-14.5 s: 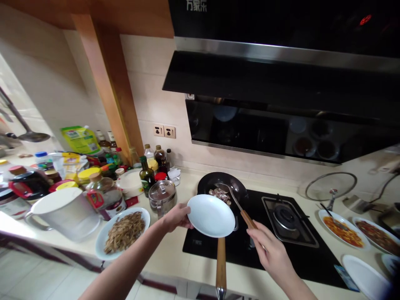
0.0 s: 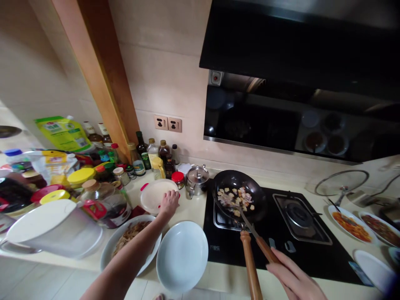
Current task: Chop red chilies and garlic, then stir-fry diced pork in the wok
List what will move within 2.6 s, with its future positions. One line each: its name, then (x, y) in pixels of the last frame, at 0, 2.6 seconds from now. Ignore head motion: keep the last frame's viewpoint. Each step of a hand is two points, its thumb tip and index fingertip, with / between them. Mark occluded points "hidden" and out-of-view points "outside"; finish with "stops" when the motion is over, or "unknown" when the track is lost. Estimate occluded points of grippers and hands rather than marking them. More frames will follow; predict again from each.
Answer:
metal spatula with wooden handle: (253, 231) (264, 221)
left hand: (177, 202)/(178, 193) (161, 244)/(154, 255)
right hand: (280, 275)/(265, 265) (286, 237)/(288, 238)

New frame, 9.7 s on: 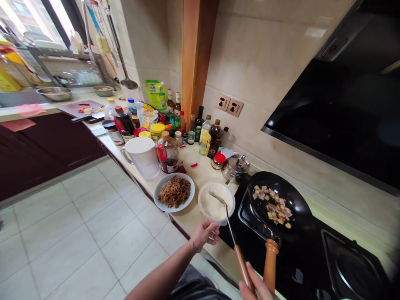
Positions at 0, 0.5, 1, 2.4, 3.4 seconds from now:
metal spatula with wooden handle: hidden hidden hidden (309, 245) (319, 245)

